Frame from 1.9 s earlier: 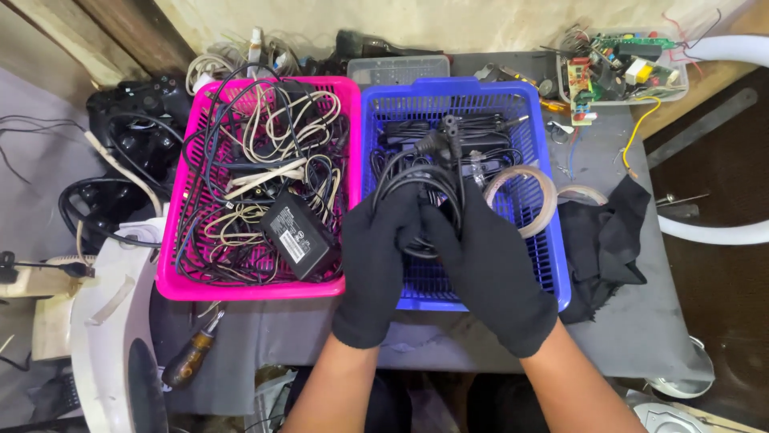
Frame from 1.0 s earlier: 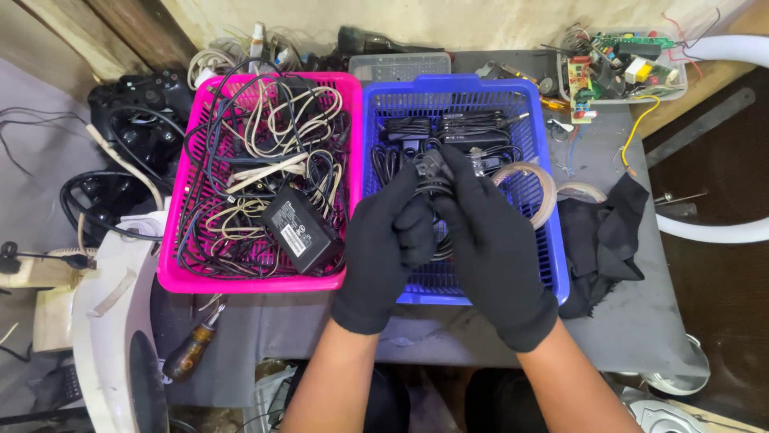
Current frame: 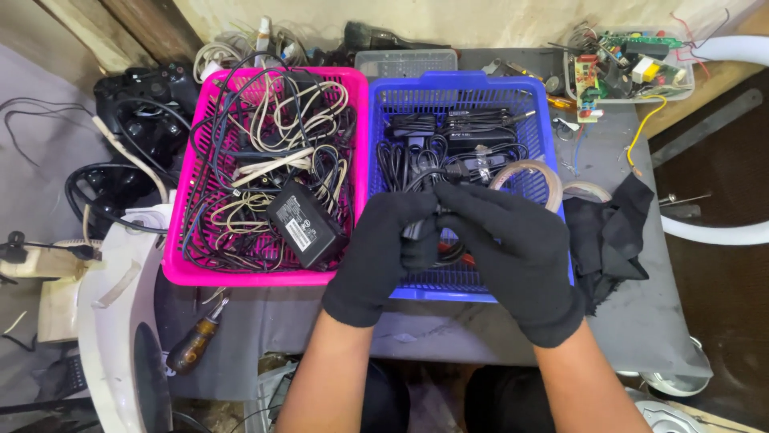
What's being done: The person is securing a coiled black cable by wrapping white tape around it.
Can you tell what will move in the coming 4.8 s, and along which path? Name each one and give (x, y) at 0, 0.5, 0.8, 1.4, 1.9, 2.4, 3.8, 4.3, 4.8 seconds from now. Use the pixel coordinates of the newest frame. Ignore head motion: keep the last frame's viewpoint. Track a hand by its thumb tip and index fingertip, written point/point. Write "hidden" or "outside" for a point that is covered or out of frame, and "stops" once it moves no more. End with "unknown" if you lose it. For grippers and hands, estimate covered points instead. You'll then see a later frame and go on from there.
left hand: (434, 198)/(411, 235) (438, 198)/(407, 236) (416, 191)/(392, 233) (422, 195)/(414, 232) (437, 202)/(429, 221) (438, 202)/(419, 238) (407, 166)/(412, 213) (422, 186)/(412, 235) (441, 186)/(439, 207)
right hand: (456, 217)/(448, 190) (467, 175)/(445, 172) (464, 200)/(430, 174) (447, 205)/(440, 175) (447, 204)/(443, 168) (446, 216)/(427, 162) (451, 213)/(439, 172) (459, 205)/(441, 168) (457, 201)/(436, 169)

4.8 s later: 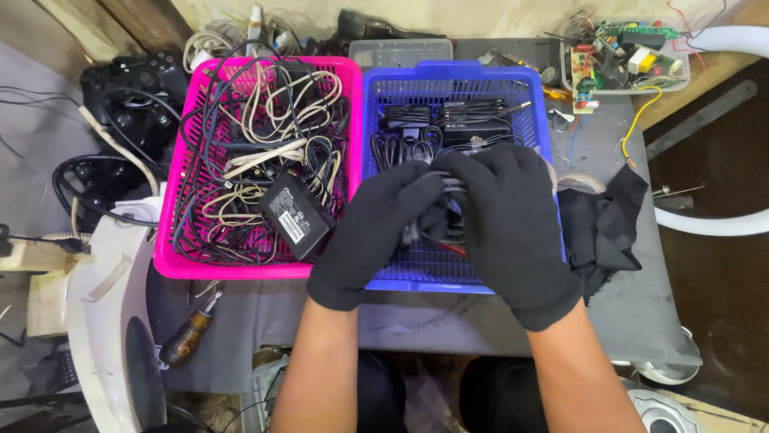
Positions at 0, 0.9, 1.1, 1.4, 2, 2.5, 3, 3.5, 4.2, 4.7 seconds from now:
left hand: (441, 180)/(440, 202) (442, 201)/(456, 196) (435, 187)/(453, 191) (434, 193)/(427, 227) (442, 189)/(438, 150) (439, 171)/(437, 164) (442, 201)/(444, 161) (440, 182)/(460, 174) (432, 176)/(431, 177) (420, 167)/(421, 166)
right hand: (457, 195)/(436, 163) (455, 203)/(432, 173) (453, 193)/(435, 168) (444, 197)/(431, 175) (462, 179)/(446, 160) (473, 189)/(465, 161) (471, 187)/(463, 169) (466, 205)/(462, 185) (461, 181)/(444, 154) (541, 169)/(573, 160)

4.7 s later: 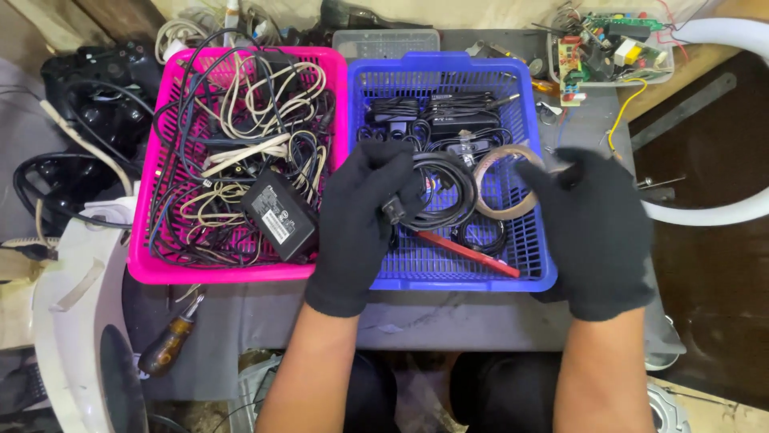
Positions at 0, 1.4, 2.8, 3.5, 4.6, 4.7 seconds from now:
coiled black power cable: (435, 192) (419, 167) (411, 169) (421, 182) (426, 171) (422, 175)
roll of whitish tape: (508, 182) (476, 212) (454, 196) (476, 228) (467, 178) (458, 188)
left hand: (407, 162)/(407, 161) (426, 177)/(432, 161) (393, 158)/(402, 129) (413, 167)/(426, 141) (406, 168)/(423, 143) (401, 168)/(418, 145)
right hand: (528, 162)/(560, 153) (473, 193)/(497, 176) (471, 196)/(446, 166) (494, 194)/(473, 182) (443, 199)/(527, 136) (440, 202)/(505, 139)

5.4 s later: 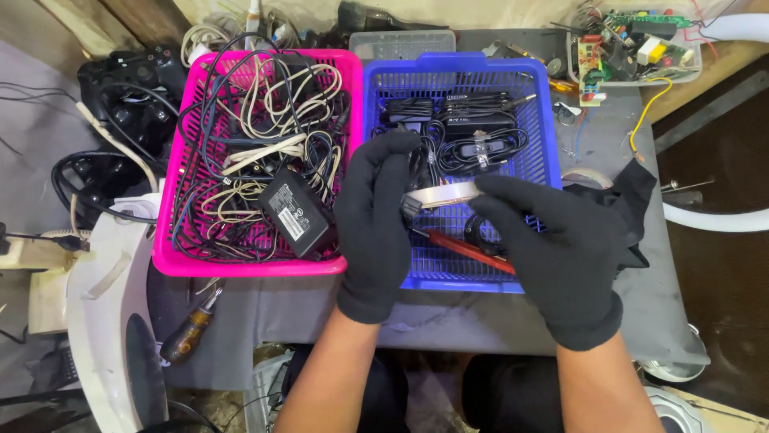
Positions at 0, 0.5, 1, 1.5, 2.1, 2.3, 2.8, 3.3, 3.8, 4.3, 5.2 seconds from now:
coiled black power cable: (417, 174) (419, 177) (417, 178) (428, 188) (431, 190) (434, 190) (434, 193) (442, 201) (419, 186) (451, 187) (458, 192)
roll of whitish tape: (447, 195) (447, 194) (446, 195) (448, 211) (448, 231) (449, 234) (447, 236) (454, 242) (466, 233) (471, 238) (492, 246)
left hand: (394, 161)/(410, 142) (398, 164)/(418, 146) (395, 163)/(413, 145) (417, 168)/(437, 154) (425, 171)/(445, 163) (428, 172)/(449, 166) (429, 177)/(451, 170) (439, 185)/(461, 177) (407, 167)/(427, 151) (454, 195)/(453, 123) (481, 225)/(481, 150)
right hand: (483, 199)/(490, 175) (489, 191)/(487, 186) (515, 190)/(506, 167) (492, 210)/(481, 199) (472, 225)/(468, 226) (489, 214)/(472, 215) (495, 224)/(482, 200) (475, 219)/(465, 223) (515, 198)/(497, 203) (491, 192)/(481, 190) (492, 196)/(485, 190)

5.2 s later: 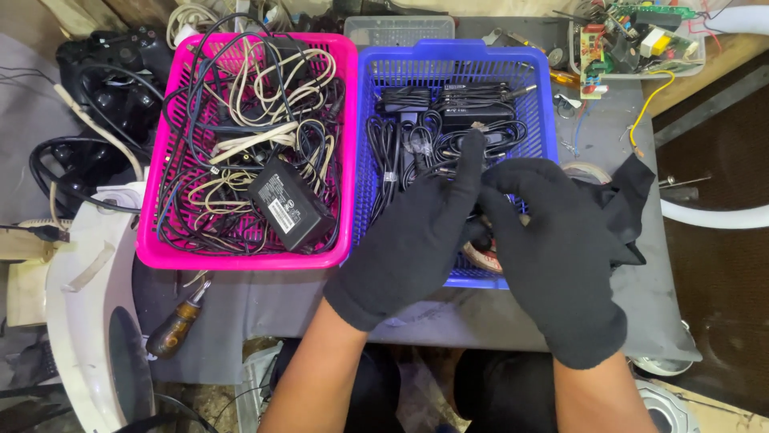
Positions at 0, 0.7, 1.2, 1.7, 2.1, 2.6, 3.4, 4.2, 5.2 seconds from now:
coiled black power cable: (457, 186) (454, 173) (451, 166) (456, 166) (456, 165) (449, 165) (461, 172) (466, 174) (471, 189)
roll of whitish tape: (490, 243) (487, 241) (487, 245) (492, 232) (490, 231) (476, 221) (469, 225) (475, 237) (467, 230)
left hand: (480, 221)/(482, 143) (458, 212)/(486, 156) (474, 213)/(494, 163) (481, 206)/(472, 194) (478, 200)/(472, 185) (460, 189)/(455, 170) (445, 181)/(439, 163) (448, 172)/(452, 171) (454, 185)/(473, 165)
right hand: (492, 191)/(484, 185) (481, 191)/(489, 153) (477, 193)/(456, 160) (487, 204)/(469, 195) (490, 191)/(468, 174) (481, 190)/(460, 165) (475, 184)/(474, 216) (469, 189)/(462, 215) (485, 189)/(488, 147)

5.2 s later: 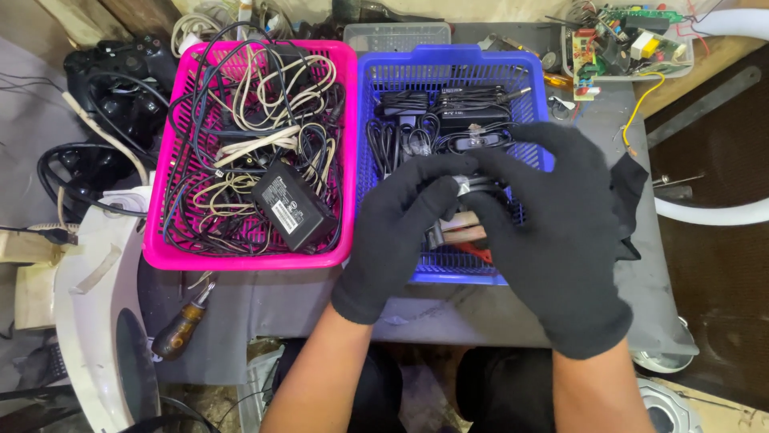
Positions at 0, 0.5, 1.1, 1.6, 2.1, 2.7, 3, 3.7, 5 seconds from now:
coiled black power cable: (466, 189) (478, 188) (462, 195) (465, 187) (449, 198) (444, 198) (449, 200) (463, 200) (445, 172)
roll of whitish tape: (464, 229) (470, 243) (465, 244) (461, 244) (453, 249) (450, 251) (453, 249) (463, 248) (446, 230)
left hand: (449, 185)/(468, 165) (462, 183)/(481, 160) (458, 210)/(466, 152) (448, 212)/(479, 189) (448, 181)/(451, 174) (446, 181)/(445, 167) (451, 180)/(442, 183) (462, 218)/(464, 172) (423, 180)/(422, 146)
right hand: (480, 189)/(483, 148) (487, 195)/(485, 178) (488, 200)/(481, 173) (479, 199)/(471, 176) (461, 209)/(460, 194) (460, 209)/(452, 183) (466, 205)/(461, 184) (490, 198)/(482, 172) (446, 213)/(457, 191)

